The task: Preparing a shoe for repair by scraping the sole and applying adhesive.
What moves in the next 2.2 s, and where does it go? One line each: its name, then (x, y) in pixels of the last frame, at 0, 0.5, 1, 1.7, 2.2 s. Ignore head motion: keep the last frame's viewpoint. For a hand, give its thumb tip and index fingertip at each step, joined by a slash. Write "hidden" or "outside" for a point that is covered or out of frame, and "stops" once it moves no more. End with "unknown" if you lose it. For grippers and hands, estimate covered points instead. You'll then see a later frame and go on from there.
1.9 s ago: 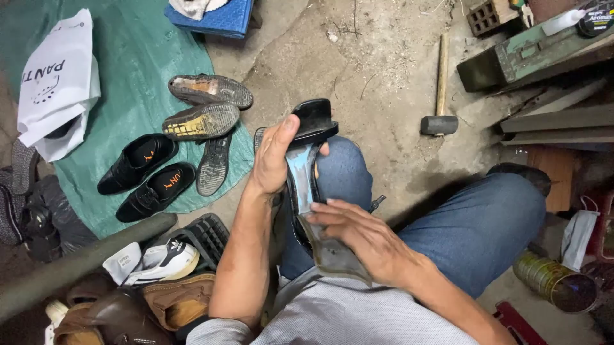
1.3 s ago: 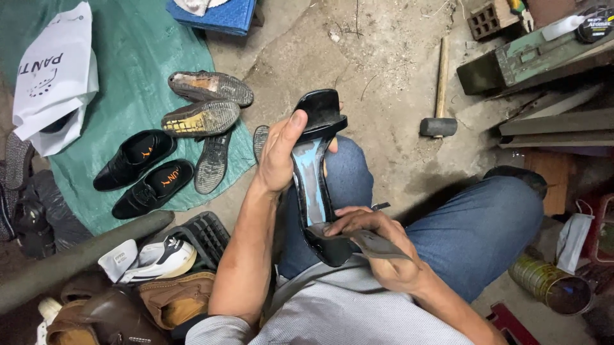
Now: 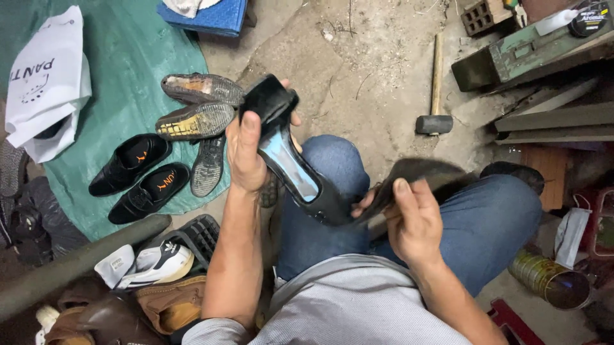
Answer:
black high-heeled sandal: (290, 158) (213, 120) (144, 101) (126, 76) (126, 76)
black insole with grey underside: (408, 184) (460, 170) (458, 159) (394, 92) (251, 121)
left hand: (253, 113)/(289, 88) (173, 130)/(178, 134) (139, 131)/(142, 131) (247, 115)/(259, 111) (231, 110)/(244, 114)
right hand: (400, 186)/(387, 174) (438, 178)/(441, 174) (452, 166)/(459, 175) (383, 113)/(388, 104) (292, 143)/(291, 139)

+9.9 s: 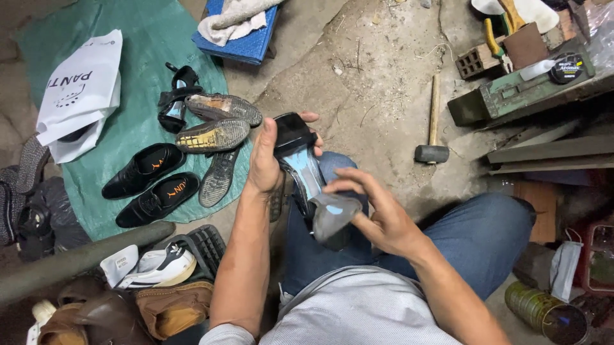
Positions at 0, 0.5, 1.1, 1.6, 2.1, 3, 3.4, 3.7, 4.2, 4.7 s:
black high-heeled sandal: (307, 177) (312, 189) (311, 191) (314, 187) (309, 185) hidden hidden (276, 113) (338, 142) (362, 159)
black and grey insole with blue patch: (331, 216) (325, 227) (327, 259) (340, 254) (382, 199) hidden hidden (313, 94) (373, 108) (400, 147)
left hand: (267, 119)/(314, 117) (323, 152)/(323, 142) (328, 149)/(325, 154) (328, 145)/(328, 147) (321, 137)/(317, 146) unknown
right hand: (348, 206)/(337, 179) (325, 216)/(315, 200) (341, 248)/(325, 244) (334, 266)/(331, 234) (386, 195)/(383, 205) (429, 231)/(428, 223) (518, 317)/(516, 314) (490, 287)/(489, 282) (526, 211)/(527, 205) (408, 164)/(407, 159)

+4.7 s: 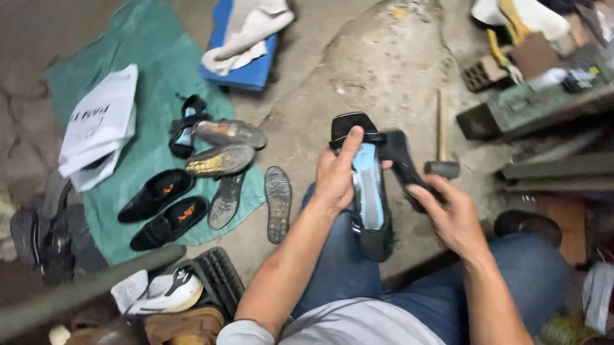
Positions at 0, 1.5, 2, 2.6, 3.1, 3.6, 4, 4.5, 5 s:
black high-heeled sandal: (366, 184) (159, 133) stops
black and grey insole with blue patch: (405, 171) (403, 172) (340, 164) (390, 172) (364, 174) (359, 157) (362, 157) (394, 185) (397, 197)
left hand: (358, 126)/(372, 133) (264, 154)/(276, 159) (309, 149)/(309, 138) (316, 149)/(320, 149) (349, 156)/(328, 124) (348, 149)/(340, 127) (354, 155)/(333, 122) (372, 163)/(361, 136) (379, 174)/(377, 165)
right hand: (415, 189)/(413, 182) (397, 173)/(398, 165) (357, 180)/(357, 185) (408, 177)/(398, 170) (385, 193)/(378, 180) (385, 200)/(375, 191) (402, 192)/(407, 169) (398, 206)/(398, 197) (389, 196)/(390, 198)

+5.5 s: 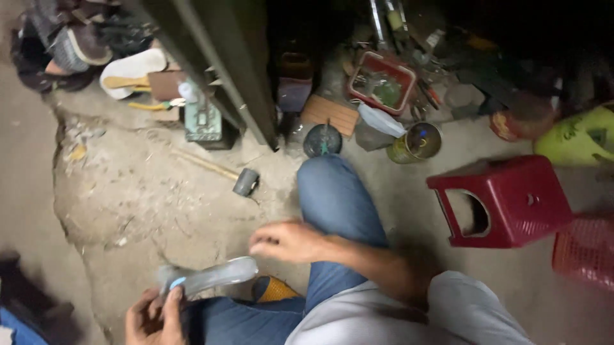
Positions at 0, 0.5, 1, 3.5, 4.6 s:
black and grey insole with blue patch: (206, 278) (200, 267) (195, 257) (127, 203) (222, 299)
brown sandpaper piece: (166, 85) (166, 85) (166, 85) hidden (203, 273)
right hand: (254, 248)/(255, 245) (347, 150)/(343, 160) (351, 156)/(355, 164) (120, 205)/(119, 199) (195, 306)/(192, 299)

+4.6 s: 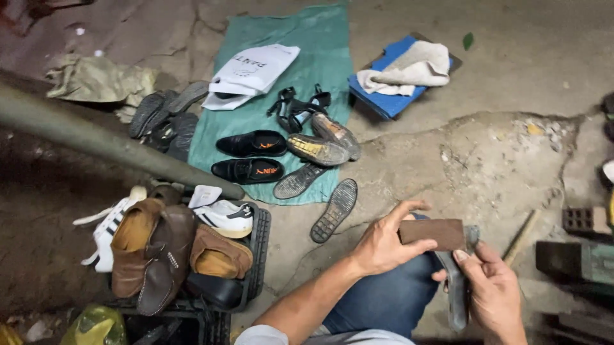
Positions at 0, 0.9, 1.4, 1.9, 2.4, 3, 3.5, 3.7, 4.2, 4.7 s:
black and grey insole with blue patch: (459, 278) (489, 315) (501, 317) (501, 328) (544, 294) (542, 284) (478, 294) (430, 268) (408, 257) (414, 264)
brown sandpaper piece: (432, 234) (473, 257) (464, 220) (500, 270) (442, 235) (444, 235) (445, 241) (409, 215) (378, 192) (385, 224)
left hand: (432, 244)/(430, 210) (507, 269)/(489, 257) (504, 232)/(487, 228) (529, 285)/(509, 277) (477, 241)/(464, 233) (491, 248)/(483, 236) (490, 258)/(485, 249) (439, 225)/(433, 218) (401, 198)/(392, 197) (402, 220)/(395, 221)
right hand: (457, 254)/(459, 250) (491, 295)/(501, 273) (509, 314)/(507, 292) (511, 307)/(505, 292) (547, 298)/(554, 283) (587, 327)/(559, 294) (482, 300)/(477, 281) (437, 273)/(429, 264) (418, 269)/(415, 269) (421, 277)/(419, 274)

